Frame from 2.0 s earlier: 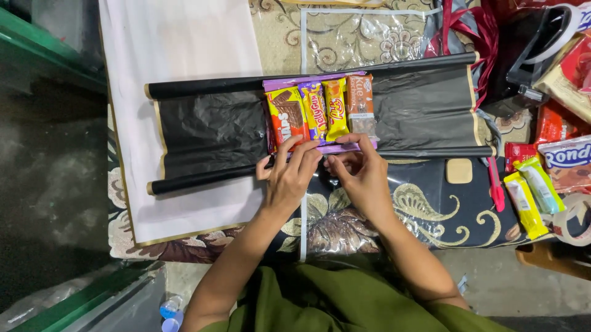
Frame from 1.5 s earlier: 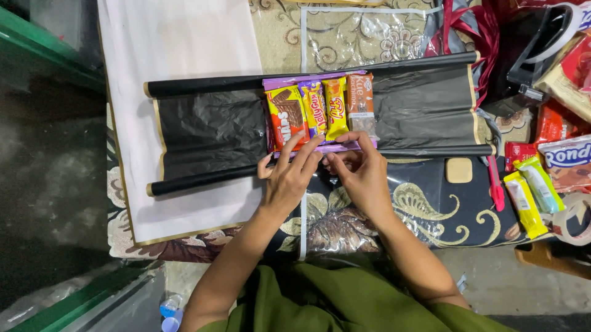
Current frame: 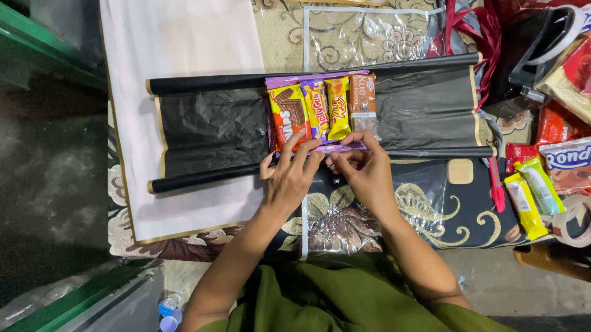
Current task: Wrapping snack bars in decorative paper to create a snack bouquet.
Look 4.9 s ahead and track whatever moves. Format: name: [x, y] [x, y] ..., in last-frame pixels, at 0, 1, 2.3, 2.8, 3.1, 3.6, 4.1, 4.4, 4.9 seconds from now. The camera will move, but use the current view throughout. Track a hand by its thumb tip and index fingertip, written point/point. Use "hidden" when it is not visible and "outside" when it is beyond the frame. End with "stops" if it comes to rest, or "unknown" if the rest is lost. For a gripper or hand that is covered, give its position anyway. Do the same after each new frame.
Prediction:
left hand: [318, 152]/[315, 156] [319, 154]/[315, 157] [319, 153]/[314, 157] [307, 147]/[302, 147] [305, 154]/[297, 149] [302, 160]/[296, 162] [302, 157]/[298, 159] [302, 156]/[297, 158] [300, 160]/[293, 166]
right hand: [333, 154]/[340, 143] [328, 152]/[334, 134] [327, 163]/[342, 150] [323, 159]/[337, 151] [321, 158]/[337, 148] [324, 162]/[336, 149] [324, 161]/[337, 152] [327, 164]/[340, 151] [316, 150]/[314, 141]

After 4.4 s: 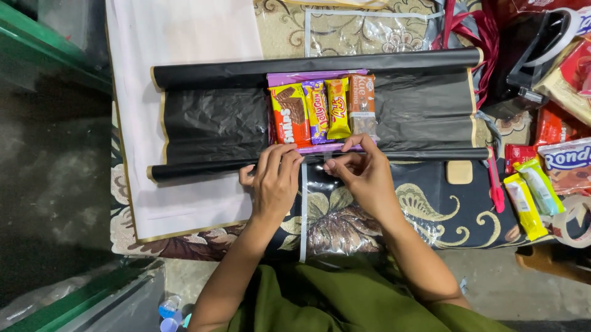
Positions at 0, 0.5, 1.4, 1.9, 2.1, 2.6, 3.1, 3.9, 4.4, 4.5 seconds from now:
right hand: [327, 163]/[340, 150] [316, 149]/[314, 140] [311, 142]/[306, 132] [293, 79]/[297, 74] [296, 80]/[297, 76] [283, 112]/[299, 76] [287, 95]/[298, 67] [307, 156]/[306, 146] [339, 160]/[345, 150] [344, 159]/[350, 152]

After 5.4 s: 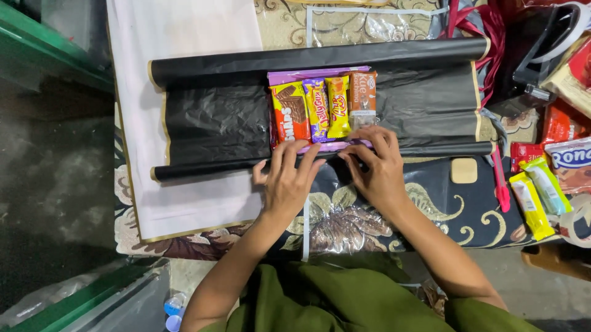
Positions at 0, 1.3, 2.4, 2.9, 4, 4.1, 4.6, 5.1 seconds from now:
clear plastic sheet with white border: [368, 212] [368, 212] [368, 212] [368, 212] [368, 212] [368, 212] [365, 191] [353, 226]
left hand: [321, 158]/[315, 148] [319, 148]/[321, 149] [312, 147]/[327, 146] [312, 148]/[326, 148] [324, 152]/[321, 145] [326, 155]/[325, 151] [397, 223]/[398, 212] [336, 185]/[326, 172]
right hand: [341, 150]/[346, 152] [337, 158]/[334, 150] [331, 165]/[331, 161] [330, 159]/[339, 163] [388, 151]/[404, 144] [491, 140]/[474, 130] [510, 147]/[496, 136] [330, 203]/[331, 200]

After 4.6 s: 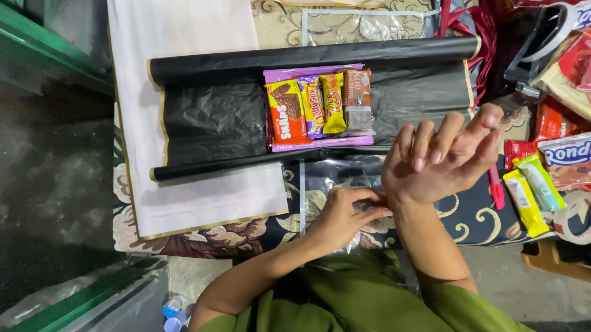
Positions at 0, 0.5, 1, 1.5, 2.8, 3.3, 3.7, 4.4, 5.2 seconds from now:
black wrapping paper with gold trim: [318, 109] [318, 109] [318, 109] [318, 109] [327, 106] [334, 88] [324, 96] [333, 78] [337, 85]
bundle of snack bars: [319, 107] [319, 107] [319, 107] [319, 107] [320, 102] [324, 68] [335, 56] [341, 73] [340, 79]
clear plastic sheet with white border: [356, 180] [346, 217] [363, 203] [362, 229] stops
left hand: [391, 217]/[392, 206] [331, 181]/[322, 168] [321, 180]/[314, 169] [314, 181]/[301, 163] [326, 150]/[306, 146] [314, 108]/[286, 96] [282, 48]/[293, 32] [350, 53]/[347, 31] [287, 147]/[273, 112]
right hand: [496, 137]/[482, 126] [325, 198]/[326, 195] [399, 177]/[385, 154] [359, 192]/[349, 187] [332, 74]/[329, 72] [374, 74]/[372, 59] [352, 113]/[351, 111] [298, 114]/[300, 118] [402, 127]/[410, 106]

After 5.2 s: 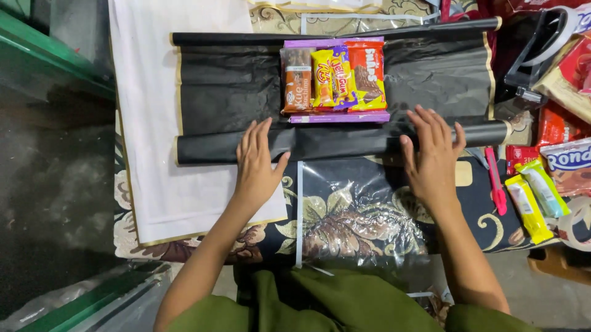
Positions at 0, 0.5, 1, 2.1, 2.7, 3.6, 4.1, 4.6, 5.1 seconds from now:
black wrapping paper with gold trim: [334, 94] [334, 119] [329, 138] [333, 138] [332, 139] [330, 138] [332, 137] [331, 131] [330, 130]
left hand: [286, 156]/[271, 121] [273, 200]/[277, 196] [270, 231]/[263, 231] [305, 221]/[293, 210] [279, 211]/[269, 201] [311, 217]/[300, 218] [308, 214]/[315, 218] [307, 209]/[300, 210] [298, 200]/[281, 203]
right hand: [401, 135]/[408, 114] [385, 200]/[393, 192] [377, 226]/[378, 217] [375, 210]/[394, 209] [422, 201]/[439, 196] [356, 213]/[368, 217] [357, 214]/[354, 213] [357, 204]/[361, 205] [369, 189]/[386, 194]

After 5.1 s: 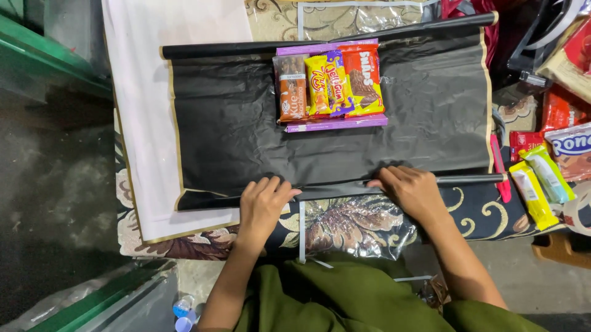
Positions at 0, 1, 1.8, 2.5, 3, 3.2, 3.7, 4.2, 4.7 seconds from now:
left hand: [301, 192]/[284, 196] [303, 193]/[298, 186] [286, 189]/[274, 184] [300, 189]/[288, 191] [289, 188]/[278, 189] [287, 184]/[277, 186] [309, 198]/[307, 191] [301, 189]/[291, 191] [281, 183]/[265, 184]
right hand: [372, 179]/[389, 184] [359, 194]/[363, 173] [419, 165]/[416, 168] [361, 196]/[369, 193] [369, 181]/[377, 181] [370, 183]/[378, 181] [364, 199]/[367, 188] [373, 182]/[381, 187] [389, 178]/[391, 176]

